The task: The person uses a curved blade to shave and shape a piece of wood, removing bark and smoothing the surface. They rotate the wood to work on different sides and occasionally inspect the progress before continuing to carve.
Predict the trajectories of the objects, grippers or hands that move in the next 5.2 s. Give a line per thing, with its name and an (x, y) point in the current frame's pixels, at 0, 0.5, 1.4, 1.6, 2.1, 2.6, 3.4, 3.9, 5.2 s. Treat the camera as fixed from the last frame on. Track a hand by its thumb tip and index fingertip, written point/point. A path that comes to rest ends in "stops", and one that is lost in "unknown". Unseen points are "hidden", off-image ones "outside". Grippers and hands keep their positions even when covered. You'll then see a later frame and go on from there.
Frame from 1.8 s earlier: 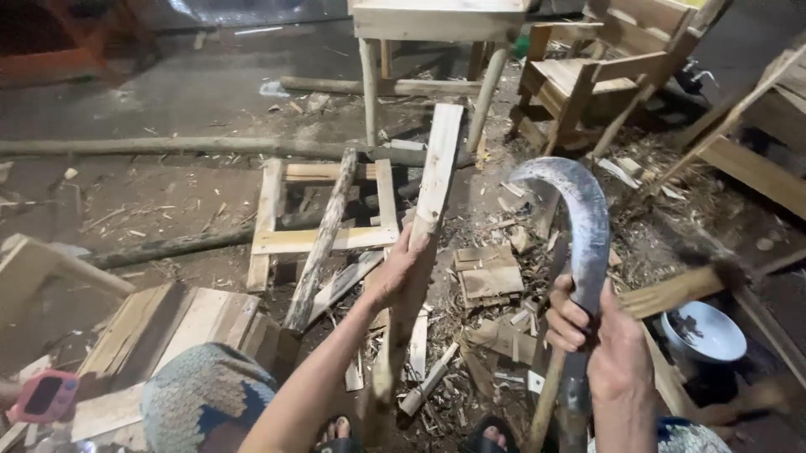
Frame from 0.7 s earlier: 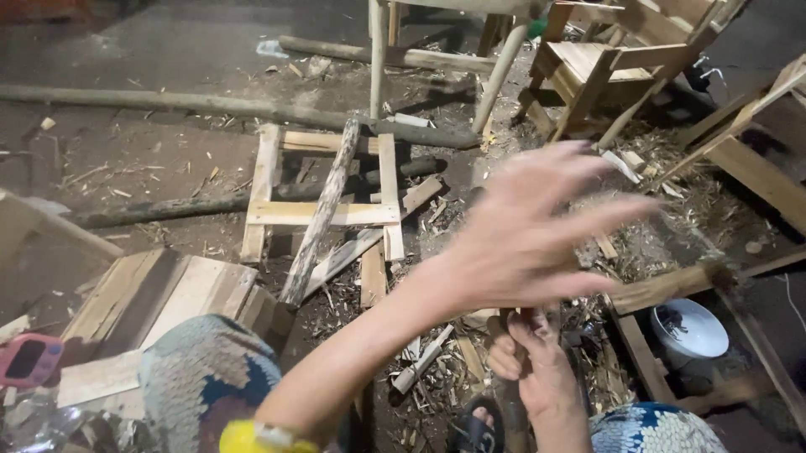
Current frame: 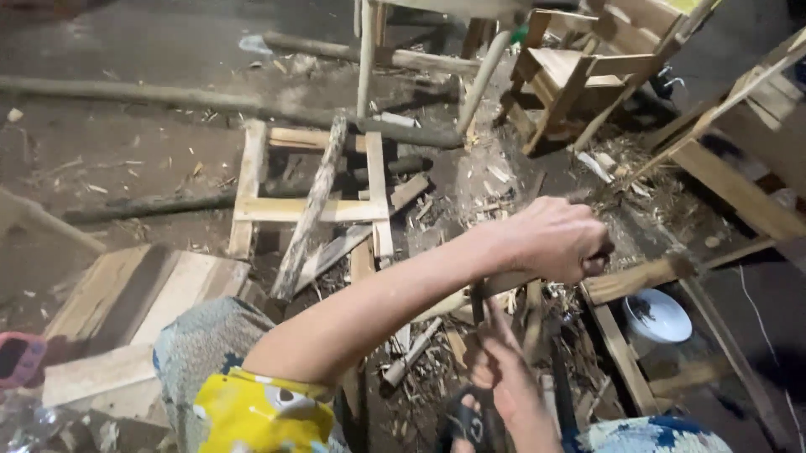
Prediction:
curved sickle blade: (477, 306) (484, 302) (477, 305) (463, 321) (477, 319) (480, 306) (507, 314) (512, 314) (514, 322)
debarked wooden pole with flattened end: (485, 289) (498, 291) (493, 289) (496, 289) (504, 293) (501, 291) (502, 306) (504, 308) (505, 314)
left hand: (573, 253)/(568, 261) (587, 266)/(582, 269) (582, 256)/(574, 264) (588, 258)/(582, 266) (609, 270)/(596, 275) (497, 205)/(495, 144) (503, 296)/(511, 300) (504, 298)/(483, 313) (505, 305)/(490, 321)
right hand: (484, 333)/(484, 293) (480, 328)/(516, 297) (473, 327)/(498, 301) (456, 347)/(512, 297) (465, 336)/(510, 294) (474, 333)/(476, 331) (502, 336)/(531, 309) (502, 335)/(516, 334) (507, 347)/(540, 317)

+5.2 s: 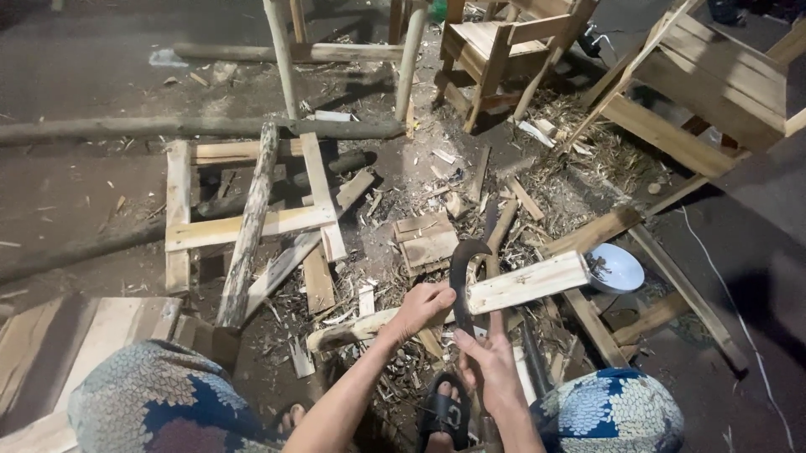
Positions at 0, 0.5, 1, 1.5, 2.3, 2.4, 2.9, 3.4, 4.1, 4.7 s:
curved sickle blade: (462, 308) (463, 307) (515, 291) (504, 292) (508, 291) (507, 292) (500, 294) (497, 296) (498, 282) (395, 319)
debarked wooden pole with flattened end: (453, 301) (455, 305) (455, 308) (451, 306) (456, 307) (457, 308) (453, 307) (453, 307) (289, 251) (230, 273)
left hand: (450, 293)/(442, 311) (448, 291)/(436, 314) (475, 325)/(470, 284) (461, 283)/(457, 289) (468, 308)/(464, 307) (468, 308)/(461, 312) (429, 289)/(430, 296) (467, 299)/(455, 295) (306, 201)/(279, 176) (181, 220)/(148, 214)
right hand: (457, 335)/(488, 298) (454, 328)/(472, 317) (517, 311)/(490, 294) (507, 315)/(484, 301) (513, 312)/(512, 347) (512, 312)/(485, 293) (502, 317)/(482, 312) (503, 320)/(499, 357) (487, 345)/(475, 270) (394, 339)/(394, 342)

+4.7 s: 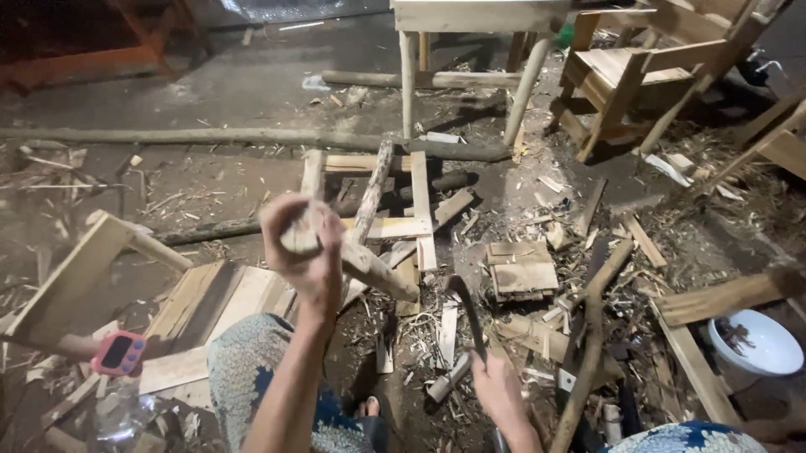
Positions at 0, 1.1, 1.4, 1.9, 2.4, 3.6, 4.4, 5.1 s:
curved sickle blade: (477, 337) (422, 292) (426, 289) (427, 306) (449, 303) (487, 281) (445, 287) (446, 298)
debarked wooden pole with flattened end: (353, 260) (406, 252) (415, 258) (420, 274) (439, 264) (457, 281) (412, 289) (424, 287)
left hand: (328, 213)/(309, 205) (369, 248)/(369, 237) (380, 250)/(377, 247) (391, 268)/(384, 264) (414, 267)/(406, 263) (447, 302)/(442, 296) (378, 297)/(396, 283) (401, 303)/(415, 304)
right hand: (473, 357)/(473, 360) (433, 327)/(422, 327) (446, 334)/(430, 336) (429, 340)/(432, 338) (441, 332)/(439, 356) (463, 300)/(474, 293) (450, 310)/(440, 295) (451, 323)/(451, 300)

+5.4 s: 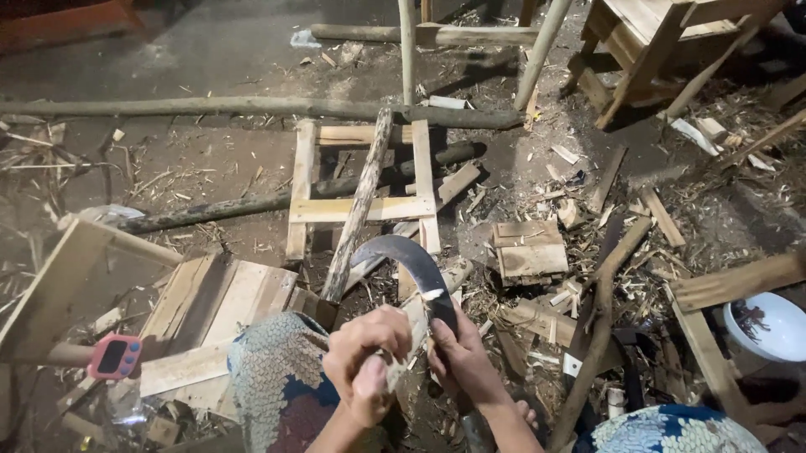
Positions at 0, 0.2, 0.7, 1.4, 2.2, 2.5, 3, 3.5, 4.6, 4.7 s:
curved sickle blade: (438, 302) (427, 305) (428, 306) (456, 301) (459, 300) (444, 307) (436, 300) (454, 280) (442, 284) (462, 282)
debarked wooden pole with flattened end: (409, 325) (391, 320) (396, 335) (402, 323) (411, 325) (412, 326) (406, 329) (413, 337) (416, 330) (424, 322)
left hand: (382, 360)/(400, 361) (347, 348)/(370, 341) (363, 364)/(382, 364) (372, 349)/(387, 340) (382, 343)/(398, 337) (383, 343)/(399, 336) (373, 360)/(393, 360) (398, 382)/(417, 378) (389, 326)/(413, 311) (397, 326)/(419, 317)
right hand: (434, 322)/(422, 317) (425, 335)/(420, 306) (437, 326)/(419, 323) (454, 325)/(463, 283) (454, 332)/(443, 324) (441, 343)/(436, 303) (445, 314)/(426, 294) (427, 319)/(447, 262) (443, 317)/(457, 280) (464, 310)/(480, 280)

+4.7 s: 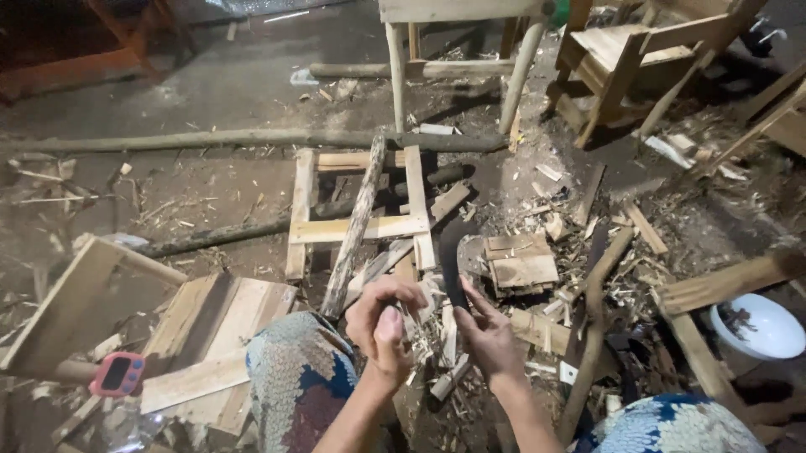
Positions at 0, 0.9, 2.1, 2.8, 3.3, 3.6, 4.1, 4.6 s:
curved sickle blade: (453, 283) (427, 296) (451, 291) (414, 297) (445, 291) (443, 288) (444, 292) (431, 299)
debarked wooden pole with flattened end: (416, 306) (399, 304) (422, 300) (401, 297) (400, 301) (397, 301) (394, 302) (401, 310)
left hand: (392, 310)/(412, 303) (385, 306)/(410, 308) (411, 281)/(433, 286) (355, 291)/(380, 298) (365, 298)/(382, 302) (362, 304)/(379, 306) (359, 305)/(379, 309) (375, 306)/(399, 312)
right hand: (456, 308)/(471, 282) (437, 330)/(439, 290) (463, 310)/(445, 289) (424, 326)/(445, 279) (456, 292)/(433, 296) (449, 287)/(428, 290) (453, 297)/(430, 287) (445, 309)/(430, 277)

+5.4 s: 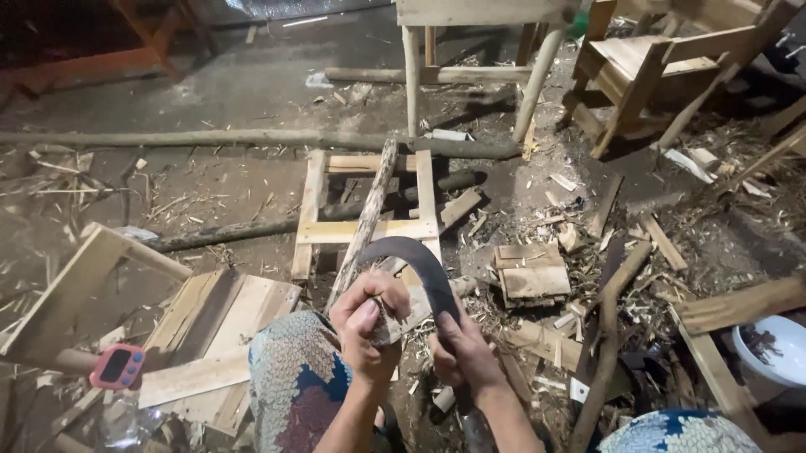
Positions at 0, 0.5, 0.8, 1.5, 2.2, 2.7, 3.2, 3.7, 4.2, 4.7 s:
curved sickle blade: (441, 299) (486, 290) (499, 287) (490, 314) (450, 330) (421, 303) (406, 309) (446, 323) (402, 318) (407, 312)
debarked wooden pole with flattened end: (409, 308) (391, 302) (416, 338) (297, 160) (250, 264) (243, 261) (255, 268) (262, 291) (246, 271) (251, 268)
left hand: (376, 308)/(398, 315) (318, 266)/(359, 248) (430, 325)/(435, 299) (362, 190)/(289, 164) (293, 252)/(282, 242) (340, 263)/(304, 244) (355, 262)/(331, 255) (315, 268)/(297, 260) (331, 263)/(307, 257) (338, 264)/(309, 254)
right hand: (446, 316)/(444, 280) (488, 308)/(472, 297) (498, 304)/(478, 285) (480, 347)/(472, 356) (452, 348)/(447, 354) (423, 340)/(426, 341) (430, 357)/(418, 338) (444, 343)/(438, 349) (423, 352)/(418, 345) (415, 347)/(414, 348)

